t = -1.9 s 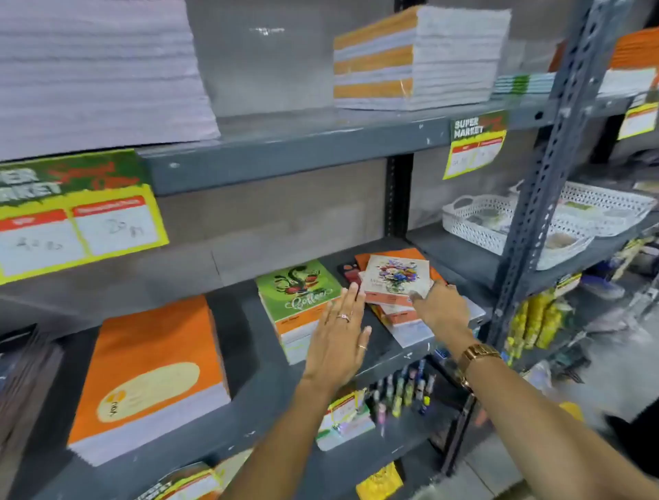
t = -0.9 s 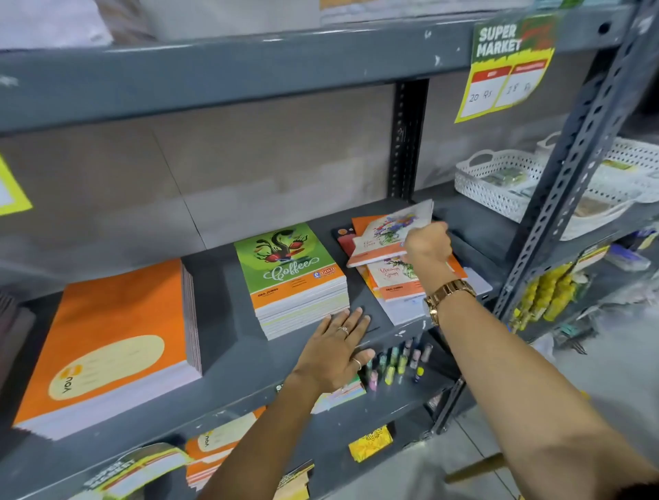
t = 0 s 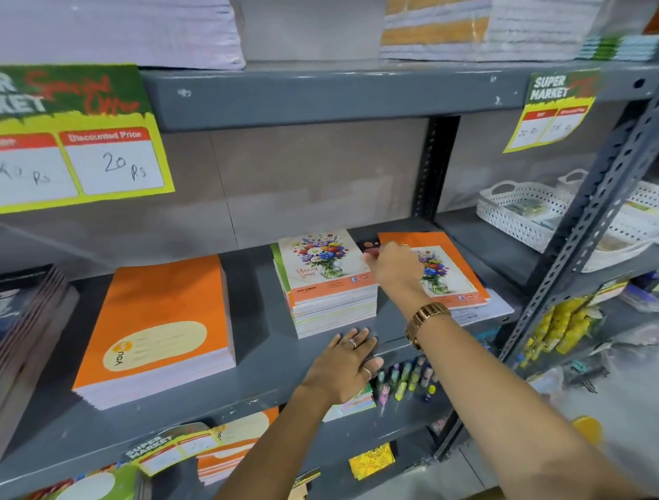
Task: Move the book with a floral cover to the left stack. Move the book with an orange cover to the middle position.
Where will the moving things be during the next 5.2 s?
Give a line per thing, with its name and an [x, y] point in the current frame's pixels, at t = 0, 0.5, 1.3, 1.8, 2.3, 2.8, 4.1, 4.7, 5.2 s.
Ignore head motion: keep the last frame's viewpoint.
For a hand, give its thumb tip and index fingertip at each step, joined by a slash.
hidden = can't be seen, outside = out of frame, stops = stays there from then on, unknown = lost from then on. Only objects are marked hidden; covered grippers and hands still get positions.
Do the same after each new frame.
floral cover notebook: [439, 274] [439, 274] [426, 237] [331, 238] [323, 258] stops
orange cover notebook: [438, 256] [438, 256] [438, 256] [438, 256] [438, 256] [438, 256] [403, 229] [180, 254] [63, 303]
left hand: [377, 358]/[375, 332] [408, 350]/[398, 317] [389, 360]/[383, 324] [362, 372]/[352, 331] [362, 370]/[356, 329] [406, 345]/[396, 312] [364, 263]/[360, 260] [140, 303]/[135, 288] [3, 369]/[10, 351]
right hand: [369, 250]/[384, 254] [428, 298]/[465, 291] [446, 234]/[463, 220] [373, 240]/[377, 242] [366, 255]/[385, 246] [449, 281]/[483, 275] [456, 255]/[454, 247] [252, 281]/[266, 262] [146, 328]/[174, 305]

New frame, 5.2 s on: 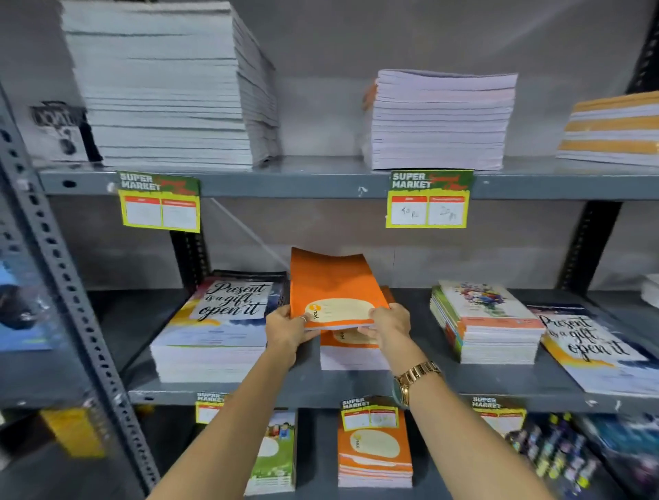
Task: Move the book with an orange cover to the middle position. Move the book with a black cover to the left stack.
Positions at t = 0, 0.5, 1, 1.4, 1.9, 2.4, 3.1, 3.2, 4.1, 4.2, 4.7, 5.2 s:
orange cover notebook: [334, 289] [359, 309] stops
black "Present is a gift" notebook: [587, 343] [587, 343] [587, 343] [587, 343] [587, 343] [587, 343] [629, 320] [625, 308] [374, 264] [343, 264] [237, 283] [226, 304]
left hand: [308, 317]/[305, 309] [332, 328]/[326, 325] [339, 322]/[321, 317] [425, 308]/[417, 305] [563, 355]/[559, 360] [602, 370]/[581, 368] [584, 352]/[590, 343] [578, 341]/[589, 329] [328, 304]/[334, 294] [293, 304]/[296, 292] [173, 319]/[181, 310] [160, 331]/[165, 334]
right hand: [371, 317]/[381, 309] [386, 333]/[393, 333] [403, 317]/[414, 317] [490, 307]/[490, 296] [626, 352]/[626, 340] [642, 375]/outside outside outside [409, 299]/[413, 288] [373, 302]/[380, 292] [267, 316]/[271, 310] [252, 336]/[266, 329]

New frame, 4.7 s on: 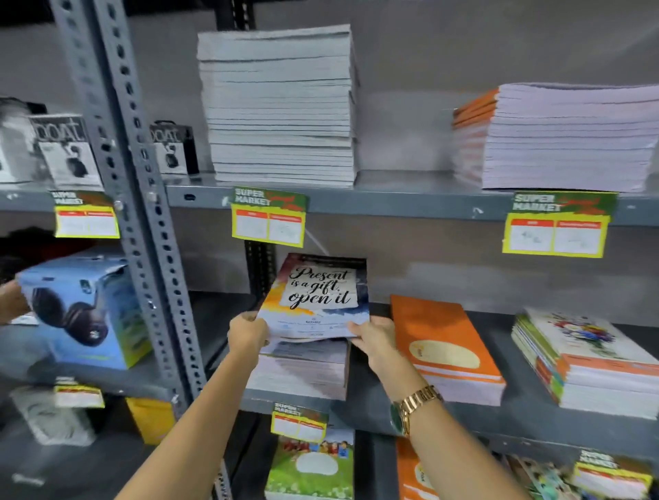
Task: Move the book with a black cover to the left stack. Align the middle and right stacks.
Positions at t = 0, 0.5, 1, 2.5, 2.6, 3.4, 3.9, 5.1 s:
black "Present is a gift" notebook: [318, 296] [306, 316] [307, 318] [300, 316] stops
left hand: [258, 327]/[265, 319] [244, 337]/[247, 341] [278, 350]/[277, 332] [322, 357]/[310, 343] [348, 354]/[336, 348] [447, 366]/[419, 337] [428, 372]/[423, 346] [440, 366]/[423, 349]
right hand: [349, 333]/[352, 327] [331, 351]/[343, 346] [318, 359]/[325, 332] [375, 352]/[385, 337] [402, 356]/[410, 337] [462, 385]/[459, 379] [467, 400]/[464, 374] [479, 376]/[472, 354]

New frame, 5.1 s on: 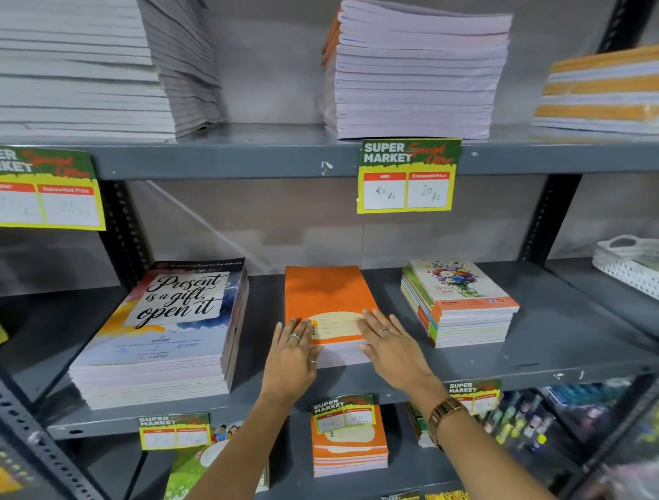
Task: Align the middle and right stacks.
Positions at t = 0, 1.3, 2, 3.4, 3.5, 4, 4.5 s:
left hand: [324, 337]/[312, 320] [456, 314]/[446, 288] [453, 315]/[445, 286] [452, 324]/[432, 293] stops
right hand: [364, 337]/[359, 316] [497, 310]/[492, 289] [505, 307]/[493, 291] [498, 314]/[503, 286] stops

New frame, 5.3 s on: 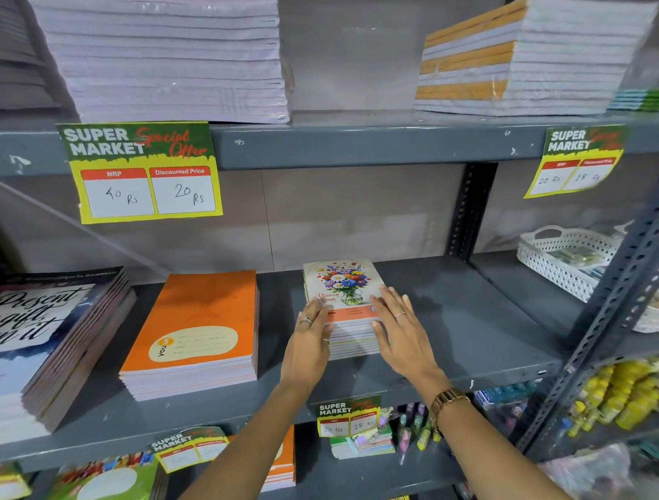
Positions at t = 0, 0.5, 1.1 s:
right hand: [374, 311]/[374, 301] [379, 308]/[373, 314] [385, 331]/[376, 309]

